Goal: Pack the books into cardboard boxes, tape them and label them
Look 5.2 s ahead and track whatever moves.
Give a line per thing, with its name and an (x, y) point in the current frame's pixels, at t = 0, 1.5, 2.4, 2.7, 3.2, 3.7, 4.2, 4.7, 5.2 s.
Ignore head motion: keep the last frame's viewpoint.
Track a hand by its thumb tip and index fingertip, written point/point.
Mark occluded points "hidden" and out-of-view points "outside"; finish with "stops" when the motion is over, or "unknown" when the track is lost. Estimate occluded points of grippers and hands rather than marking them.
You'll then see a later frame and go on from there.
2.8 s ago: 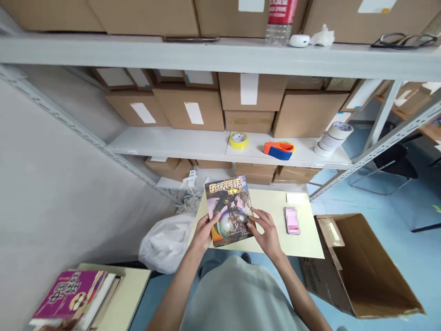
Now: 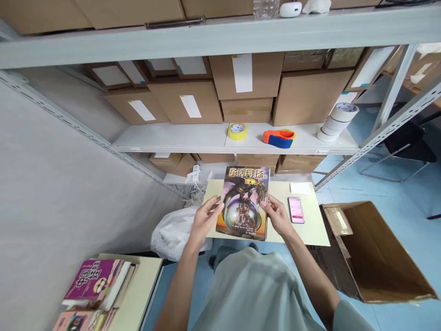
dark fantasy book with dragon cover: (243, 202) (234, 219) (232, 206) (230, 206) (236, 209) (237, 200) (233, 206) (222, 210) (210, 192)
left hand: (226, 203)/(222, 196) (216, 212)/(216, 211) (219, 213)/(217, 211) (216, 205)/(215, 210) (203, 203)/(216, 207) (221, 208)/(216, 197) (223, 213)/(221, 210) (213, 216)/(215, 210) (200, 213)/(204, 205)
right hand: (260, 201)/(255, 197) (256, 210)/(250, 205) (252, 207)/(254, 203) (249, 201)/(254, 207) (258, 196)/(254, 202) (255, 203)/(256, 200) (247, 210)/(248, 209) (235, 216)/(234, 214) (221, 209)/(222, 207)

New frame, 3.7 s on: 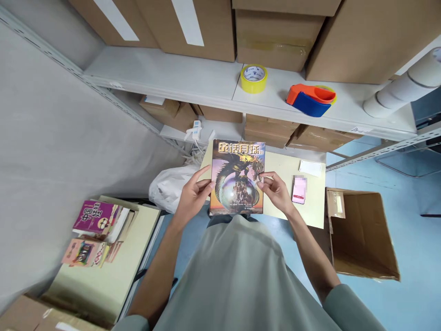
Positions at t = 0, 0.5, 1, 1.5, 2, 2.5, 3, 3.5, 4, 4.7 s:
dark fantasy book with dragon cover: (238, 177) (232, 184) (223, 182) (217, 160) stops
white foam wrapping sheet: hidden hidden hidden hidden hidden (157, 181) (141, 171) (152, 167) (169, 163) (204, 182)
left hand: (216, 183)/(212, 167) (219, 184)/(218, 179) (209, 182)/(212, 176) (195, 177)/(200, 169) (167, 192)/(174, 191) (153, 185)/(158, 185) (143, 179)/(151, 172) (144, 179)/(154, 171) (157, 179)/(164, 172) (186, 166)/(191, 171)
right hand: (259, 184)/(260, 179) (246, 186)/(247, 183) (232, 186)/(231, 184) (218, 177)/(219, 175) (192, 190)/(192, 189) (168, 192)/(169, 178) (151, 173)/(141, 170) (166, 160)/(168, 158) (188, 156)/(201, 161) (228, 179)/(238, 183)

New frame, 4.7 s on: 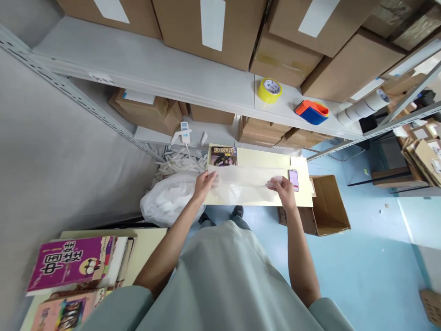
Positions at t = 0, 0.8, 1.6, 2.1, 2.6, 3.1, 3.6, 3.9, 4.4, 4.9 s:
white foam wrapping sheet: (246, 184) (266, 184) (262, 176) (260, 172) stops
white foam wrapping sheet: hidden hidden hidden hidden hidden hidden (194, 179) (192, 185) (212, 180) (246, 183)
left hand: (218, 172)/(216, 176) (248, 184)/(243, 180) (239, 184)/(238, 177) (247, 179)/(243, 167) (244, 184)/(239, 168) (201, 199)/(194, 186) (183, 194)/(189, 188) (186, 186)/(191, 181) (194, 177)/(190, 178) (222, 171)/(213, 172)
right hand: (271, 177)/(271, 180) (286, 177)/(281, 183) (279, 173)/(278, 176) (267, 172)/(270, 167) (256, 184)/(259, 174) (242, 188)/(245, 177) (201, 194)/(198, 176) (202, 181)/(196, 179) (237, 172)/(237, 175) (275, 175)/(279, 184)

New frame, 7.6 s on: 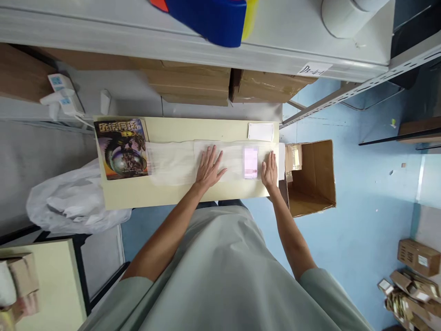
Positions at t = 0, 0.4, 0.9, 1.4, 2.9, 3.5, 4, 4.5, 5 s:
dark fantasy book with dragon cover: (123, 149) (123, 149) (123, 149) (125, 150) (175, 166) (185, 165) (181, 165) (189, 164) (188, 163)
white foam wrapping sheet: (179, 164) (179, 164) (179, 164) (179, 164) (179, 164) (179, 164) (149, 161) (151, 161) (168, 156)
left hand: (225, 169)/(220, 151) (225, 172)/(219, 152) (217, 174)/(211, 154) (126, 169)/(100, 165) (159, 178)/(156, 176) (167, 176)/(165, 176) (158, 173)/(153, 172) (156, 172)/(154, 173) (178, 169)/(179, 170)
right hand: (265, 163)/(271, 151) (263, 165)/(268, 153) (258, 164)/(266, 151) (154, 176)/(152, 165) (181, 172)/(191, 175) (195, 171)/(202, 166) (187, 169)/(197, 169) (198, 168)/(203, 169) (201, 167)/(209, 158)

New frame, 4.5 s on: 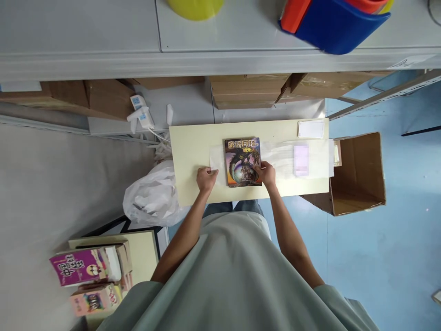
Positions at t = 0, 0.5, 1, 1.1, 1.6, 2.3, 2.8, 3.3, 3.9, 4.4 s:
dark fantasy book with dragon cover: (243, 162) (243, 161) (243, 160) (245, 160) (263, 156) (280, 158) (279, 157) (274, 160) (199, 167) (199, 159)
white foam wrapping sheet: (217, 160) (236, 153) (243, 153) (246, 153) (285, 146) (294, 150) (297, 150) (283, 152) (182, 163) hidden
white foam wrapping sheet: (295, 160) (295, 160) (295, 160) (295, 160) (295, 160) (295, 160) (295, 160) (304, 158) (232, 163) (219, 159)
left hand: (216, 170)/(213, 171) (236, 166)/(236, 168) (234, 165)/(228, 167) (236, 164)/(229, 166) (261, 163)/(258, 161) (289, 167)/(287, 160) (269, 164)/(260, 161) (265, 165)/(258, 162) (194, 174)/(185, 173) (205, 170)/(198, 165)
right hand: (253, 165)/(256, 166) (255, 164)/(261, 156) (257, 166)/(256, 160) (258, 166)/(256, 161) (273, 156)/(266, 156) (294, 155)/(292, 157) (291, 166)/(290, 158) (282, 169)/(283, 159) (213, 176)/(212, 166) (217, 166)/(214, 163)

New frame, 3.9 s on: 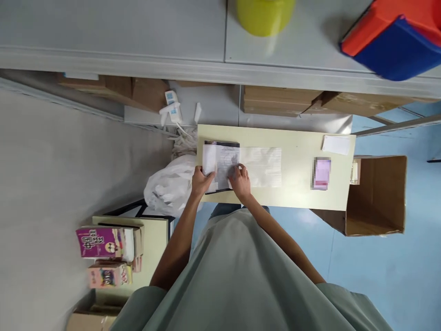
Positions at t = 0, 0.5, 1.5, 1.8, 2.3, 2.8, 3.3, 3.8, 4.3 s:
dark fantasy book with dragon cover: (221, 166) (225, 160) (247, 163) (246, 163) (219, 154) (214, 152) stops
white foam wrapping sheet: (254, 167) (243, 162) (246, 164) (246, 164) (224, 155) (218, 152) (216, 156) stops
left hand: (215, 172)/(207, 170) (228, 170)/(223, 164) (236, 166)/(230, 163) (237, 172)/(229, 168) (212, 164)/(205, 159) (207, 162)/(200, 157) (204, 212)/(202, 204) (178, 303)/(176, 289) outside
right hand: (232, 177)/(233, 167) (238, 168)/(236, 165) (263, 166)/(266, 165) (260, 167)/(262, 168) (234, 157)/(236, 160) (229, 155)/(231, 157) (238, 203)/(241, 196) (222, 271)/(223, 253) outside/(166, 316)

